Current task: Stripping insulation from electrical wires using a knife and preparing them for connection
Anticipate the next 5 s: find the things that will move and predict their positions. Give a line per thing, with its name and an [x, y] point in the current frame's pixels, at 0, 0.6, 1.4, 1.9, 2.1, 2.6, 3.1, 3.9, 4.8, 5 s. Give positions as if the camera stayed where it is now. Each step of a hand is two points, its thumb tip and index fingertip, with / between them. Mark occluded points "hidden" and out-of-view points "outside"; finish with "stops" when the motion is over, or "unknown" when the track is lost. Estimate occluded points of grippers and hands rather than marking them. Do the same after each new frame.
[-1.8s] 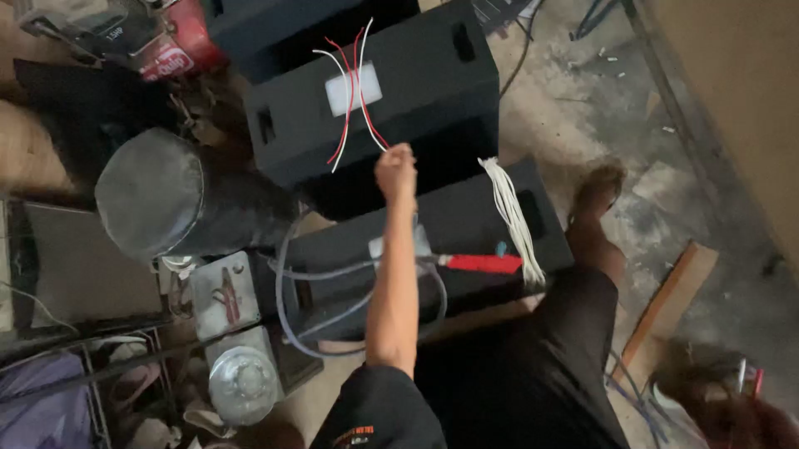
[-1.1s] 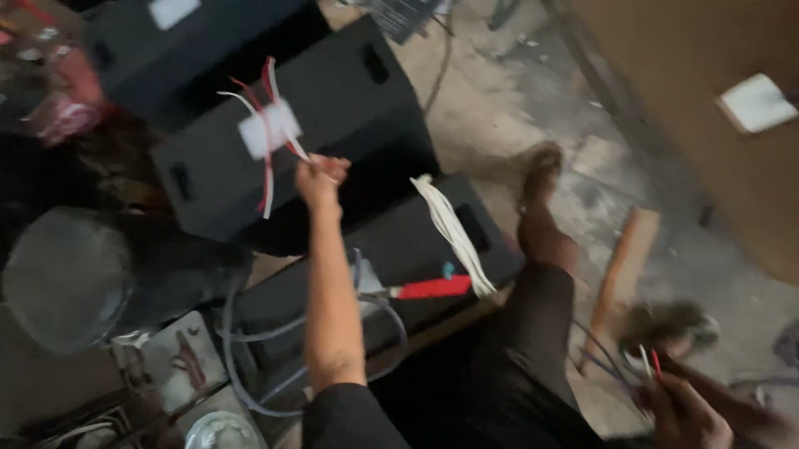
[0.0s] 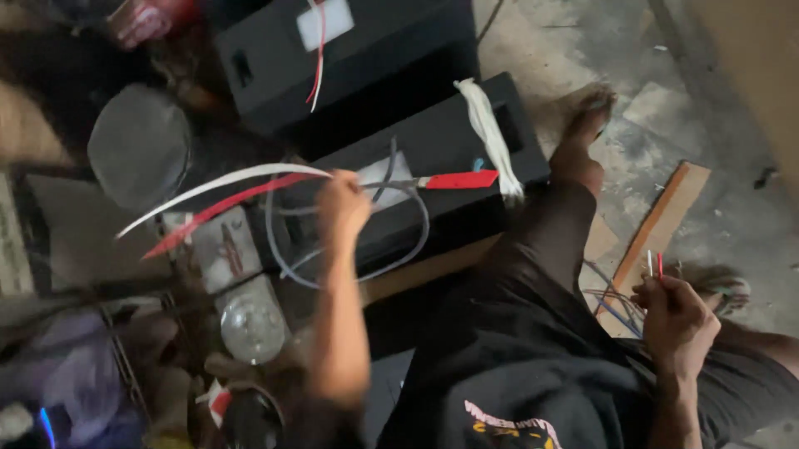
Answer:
red and white wire pair: [243, 183] [341, 179] [315, 249] [339, 192] [444, 174] stops
red utility knife: [451, 181] [451, 181] [451, 181] [451, 181] [451, 181] [451, 181] [422, 175] outside [756, 389] [729, 381]
red wire: [660, 268] [674, 271] [651, 258] [664, 270] [624, 261] [542, 248] [446, 314] [707, 341] [713, 319] [721, 322]
white wire: [650, 266] [664, 268] [641, 256] [654, 264] [614, 254] [530, 229] [446, 319] [720, 348] [706, 323] [710, 326]
left hand: [352, 194]/[357, 188] [395, 174]/[385, 159] [301, 156]/[315, 162] [392, 161]/[393, 139] [443, 183]/[439, 172] [553, 239]/[555, 241] [437, 260]/[433, 276] [719, 374]/[724, 374] [707, 346]/[694, 351] [699, 353]/[692, 349]
right hand: [655, 282]/[654, 282] [666, 290]/[670, 285] [642, 272]/[642, 275] [651, 281]/[651, 281] [601, 272]/[604, 265] [541, 277]/[537, 277] [412, 178]/[408, 167] [694, 440]/[720, 414] [730, 376]/[736, 350] [693, 375]/[732, 344]

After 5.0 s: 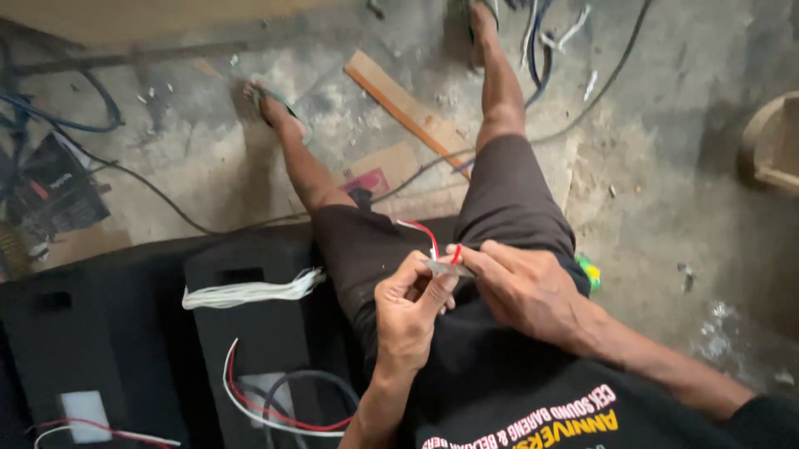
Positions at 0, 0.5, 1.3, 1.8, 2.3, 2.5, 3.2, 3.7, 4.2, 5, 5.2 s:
red utility knife: [481, 274] [475, 279] [473, 297] [479, 300] [485, 304] [488, 301] [475, 292] [469, 288] [468, 277] stops
red wire: [433, 241] [433, 240] [427, 256] [411, 276] [427, 267] [423, 267] [424, 255] [428, 270] [448, 314] [436, 263] [445, 270]
white wire: [433, 253] [434, 257] [419, 260] [391, 273] [428, 268] [430, 264] [434, 251] [425, 274] [457, 225] [435, 184] [435, 184]
left hand: [453, 278]/[450, 280] [451, 284]/[447, 286] [445, 299]/[436, 295] [425, 287]/[426, 276] [449, 316]/[453, 298] [456, 320]/[458, 303] [456, 311]/[450, 290] [441, 314]/[444, 292] [447, 291]/[452, 279] [450, 301]/[445, 273] [442, 306]/[437, 278]
right hand: [478, 282]/[452, 248] [476, 286]/[450, 257] [472, 303]/[440, 270] [453, 310]/[431, 290] [471, 304]/[447, 281] [474, 307]/[449, 281] [459, 297]/[437, 265] [456, 292]/[433, 265] [462, 282]/[432, 252] [462, 277]/[431, 232] [455, 276]/[422, 233]

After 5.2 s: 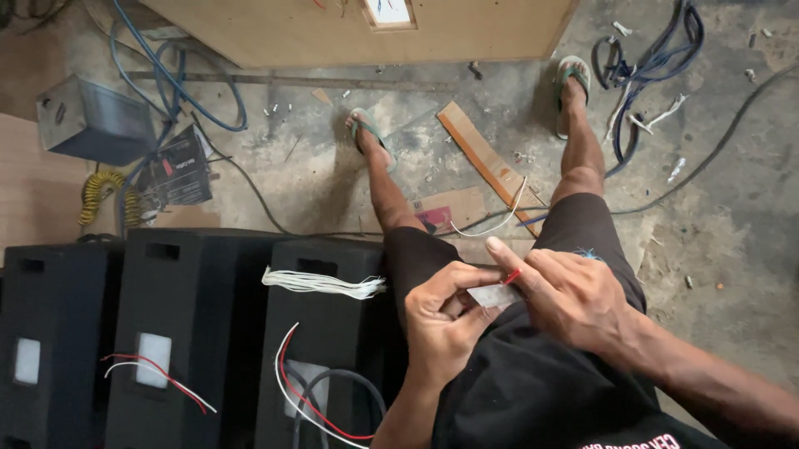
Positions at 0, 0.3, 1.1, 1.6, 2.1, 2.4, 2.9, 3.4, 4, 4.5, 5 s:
red utility knife: [524, 287] [522, 286] [547, 285] [559, 285] [496, 286] [493, 283] [497, 272] [493, 270] [489, 269] [486, 268] [552, 260]
red wire: [509, 277] [507, 277] [439, 312] [410, 302] [434, 262] [446, 257] [468, 256] [473, 260] [469, 259] [469, 254] [492, 262]
left hand: [499, 310]/[501, 282] [505, 302]/[502, 290] [528, 303]/[523, 278] [477, 301]/[469, 283] [472, 299]/[473, 278] [473, 297]/[473, 277] [474, 274]/[482, 267] [466, 275]/[474, 266] [470, 275]/[471, 265] [463, 267]/[474, 259] [492, 266]/[500, 269]
right hand: [516, 285]/[496, 237] [517, 283]/[493, 238] [616, 244]/[605, 267] [554, 299]/[527, 246] [488, 288]/[462, 243] [485, 287]/[462, 239] [495, 261]/[463, 224] [492, 260]/[462, 223] [489, 258]/[457, 220] [486, 256]/[461, 215] [501, 270]/[501, 259]

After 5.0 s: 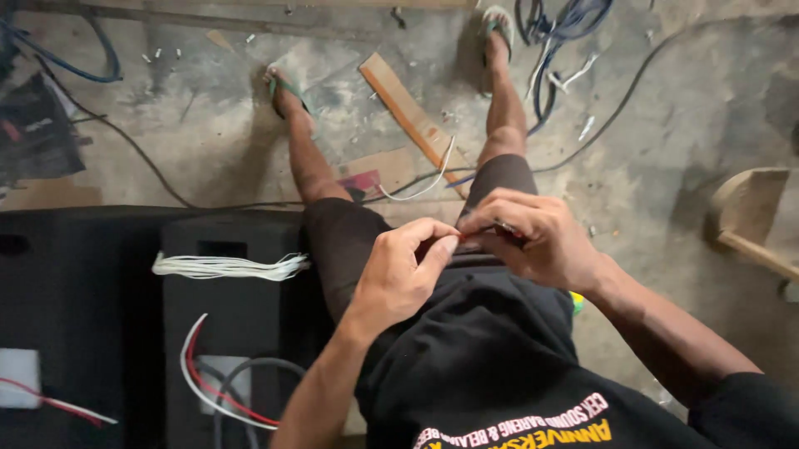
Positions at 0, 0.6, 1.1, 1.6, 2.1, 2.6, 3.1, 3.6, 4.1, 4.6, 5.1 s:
red utility knife: [513, 232] [503, 236] [493, 237] [489, 243] [483, 259] [463, 294] [467, 274] [485, 301] [485, 320] [491, 263] [502, 274]
red wire: [452, 236] [404, 231] [390, 243] [362, 277] [354, 277] [344, 302] [344, 308] [361, 312] [344, 370] [331, 337] [328, 310]
left hand: [452, 240]/[459, 243] [455, 251]/[457, 245] [452, 236]/[450, 241] [435, 249]/[434, 241] [424, 265]/[433, 253] [427, 291]/[427, 309] [425, 293]/[431, 300] [435, 336]/[432, 330] [441, 331]/[444, 350] [414, 319]/[414, 321] [411, 288]/[402, 292]
right hand: [461, 244]/[461, 233] [465, 233]/[466, 234] [466, 241]/[475, 258] [469, 236]/[463, 262] [465, 259]/[469, 296] [459, 285]/[437, 296] [445, 301]/[444, 285] [460, 312]/[481, 332] [463, 335]/[460, 329] [481, 276]/[468, 275] [473, 299]/[458, 249]

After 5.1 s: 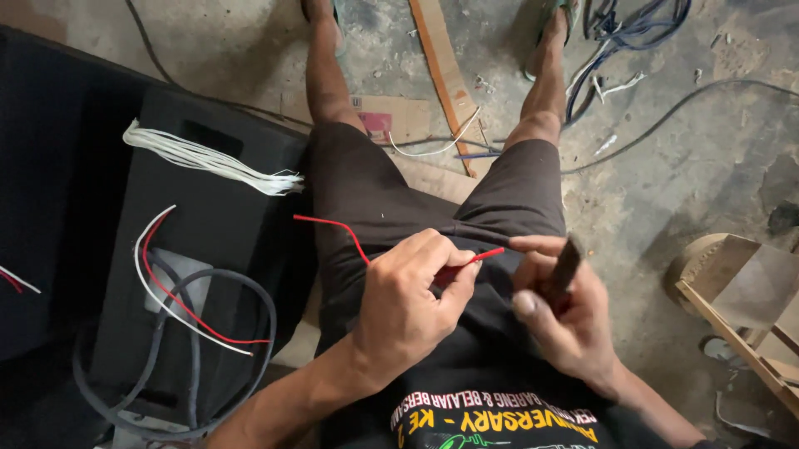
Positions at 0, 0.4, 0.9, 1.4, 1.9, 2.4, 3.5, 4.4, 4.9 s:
red utility knife: [558, 282] [550, 250] [530, 257] [518, 234] [510, 330] [562, 311] [513, 351] [551, 327] [504, 330]
red wire: [370, 262] [384, 255] [374, 242] [380, 228] [376, 316] [373, 341] [389, 350] [391, 325] [383, 310]
left hand: [468, 268]/[462, 269] [476, 275]/[473, 268] [458, 256]/[452, 262] [454, 234]/[455, 232] [468, 351]/[457, 362] [456, 352]/[456, 380] [477, 361]/[474, 373] [465, 324]/[482, 307] [463, 322]/[478, 305]
right hand: [518, 297]/[514, 241] [502, 262]/[503, 264] [471, 251]/[474, 249] [478, 231]/[471, 230] [511, 349]/[516, 358] [526, 318]/[492, 299] [491, 365]/[501, 357] [549, 314]/[511, 270] [493, 336]/[474, 292]

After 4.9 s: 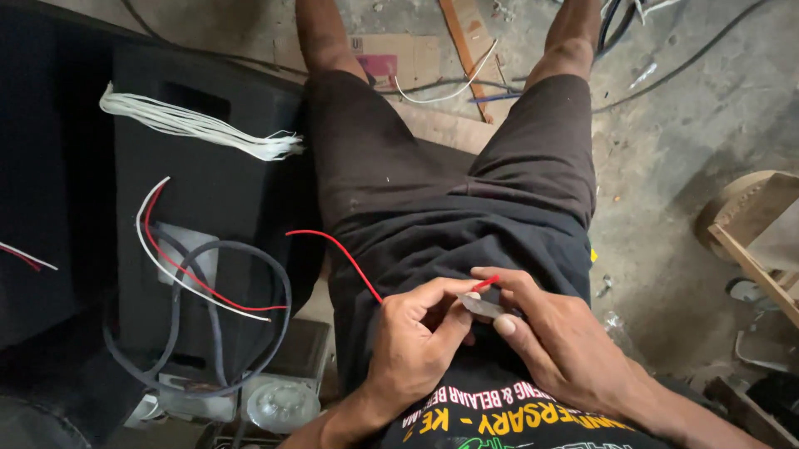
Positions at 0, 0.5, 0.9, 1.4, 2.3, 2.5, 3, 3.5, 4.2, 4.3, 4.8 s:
red utility knife: [514, 317] [512, 308] [518, 308] [530, 291] [532, 312] [521, 314] [534, 313] [535, 301] [711, 234] [625, 248] [626, 217]
red wire: [380, 299] [383, 295] [387, 291] [388, 306] [381, 312] [381, 313] [383, 315] [383, 318] [355, 316] [359, 314] [450, 271]
left hand: [468, 310]/[485, 290] [471, 309]/[482, 297] [472, 308]/[486, 293] [479, 315]/[484, 323] [472, 316]/[474, 320] [477, 313]/[472, 322] [471, 325]/[479, 327] [473, 329]/[480, 331] [444, 313]/[465, 312] [445, 313]/[465, 311] [441, 290]/[445, 281]
right hand: [502, 323]/[481, 274] [498, 313]/[477, 271] [499, 317]/[478, 267] [490, 317]/[511, 301] [526, 327]/[483, 298] [493, 330]/[482, 303] [514, 317]/[521, 307] [512, 299]/[521, 288] [676, 209]/[692, 194] [590, 246]/[573, 210] [620, 183]/[628, 179]

